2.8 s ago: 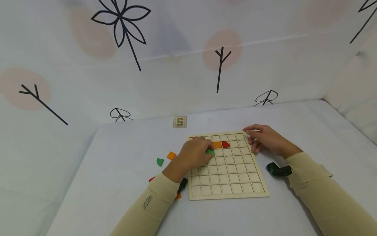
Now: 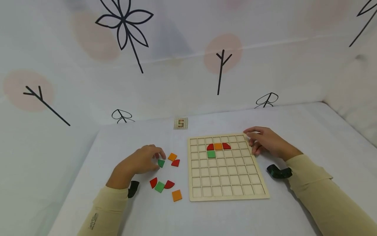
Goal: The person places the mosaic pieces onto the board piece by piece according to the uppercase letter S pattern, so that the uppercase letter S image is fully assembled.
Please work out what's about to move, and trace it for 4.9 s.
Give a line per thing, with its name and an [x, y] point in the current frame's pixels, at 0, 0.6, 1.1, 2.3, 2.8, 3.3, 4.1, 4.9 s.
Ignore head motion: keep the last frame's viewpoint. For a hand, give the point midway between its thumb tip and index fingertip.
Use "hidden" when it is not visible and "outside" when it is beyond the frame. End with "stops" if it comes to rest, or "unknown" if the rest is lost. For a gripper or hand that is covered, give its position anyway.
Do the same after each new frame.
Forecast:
green quarter-circle tile: [161, 163] [161, 162] [162, 161] [204, 154] [212, 158] [212, 160] stops
left hand: [167, 165] [167, 164] [168, 163] [210, 156] [219, 161] stops

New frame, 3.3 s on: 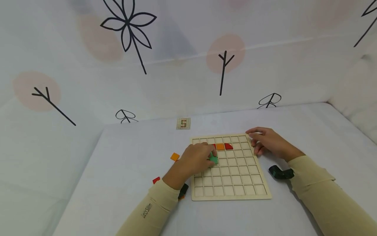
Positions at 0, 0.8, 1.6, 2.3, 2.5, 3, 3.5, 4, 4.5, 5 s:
left hand: [221, 162] [222, 163] [222, 162] [217, 157] [210, 153] [191, 151] [182, 154] [180, 158] stops

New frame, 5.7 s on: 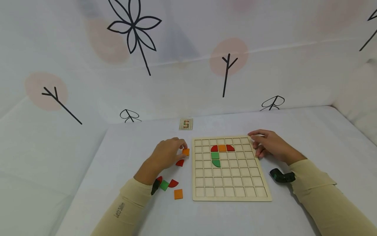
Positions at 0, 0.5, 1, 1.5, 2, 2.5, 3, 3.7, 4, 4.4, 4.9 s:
orange square tile: [186, 152] [197, 152] [205, 153] [217, 154] [224, 157] [226, 163] stops
left hand: [191, 155] [202, 154] [211, 155] [224, 156] [230, 159] [232, 164] stops

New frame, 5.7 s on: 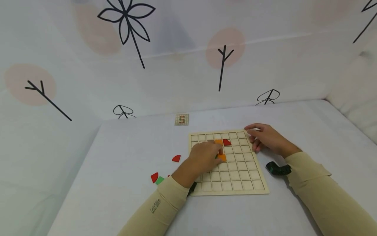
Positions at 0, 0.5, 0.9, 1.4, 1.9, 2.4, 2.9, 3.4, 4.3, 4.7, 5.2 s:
red quarter-circle tile: [177, 159] [177, 159] [177, 159] [177, 159] [177, 159] [177, 159] [178, 157] [178, 156] [182, 149] [202, 147] [224, 151]
left hand: [227, 159] [228, 159] [228, 157] [213, 145] [193, 150] [186, 157] [185, 159] [183, 159] [189, 152] [208, 149] [230, 153]

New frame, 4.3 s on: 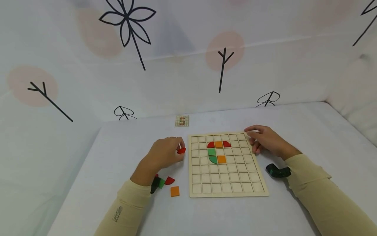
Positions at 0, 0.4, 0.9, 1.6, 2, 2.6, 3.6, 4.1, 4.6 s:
red quarter-circle tile: [182, 151] [201, 148] [224, 152] [230, 157] stops
left hand: [188, 154] [208, 151] [229, 154] [236, 159] [235, 159] [235, 159] [235, 158] [237, 156] [209, 155]

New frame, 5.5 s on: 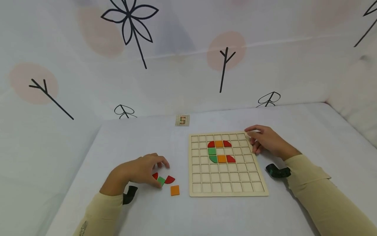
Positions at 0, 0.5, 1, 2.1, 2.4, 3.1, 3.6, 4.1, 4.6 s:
green square tile: [161, 181] [162, 180] [165, 175] [214, 160] [226, 158] [234, 167] stops
left hand: [169, 179] [167, 181] [169, 177] [220, 162] [231, 160] [240, 169] stops

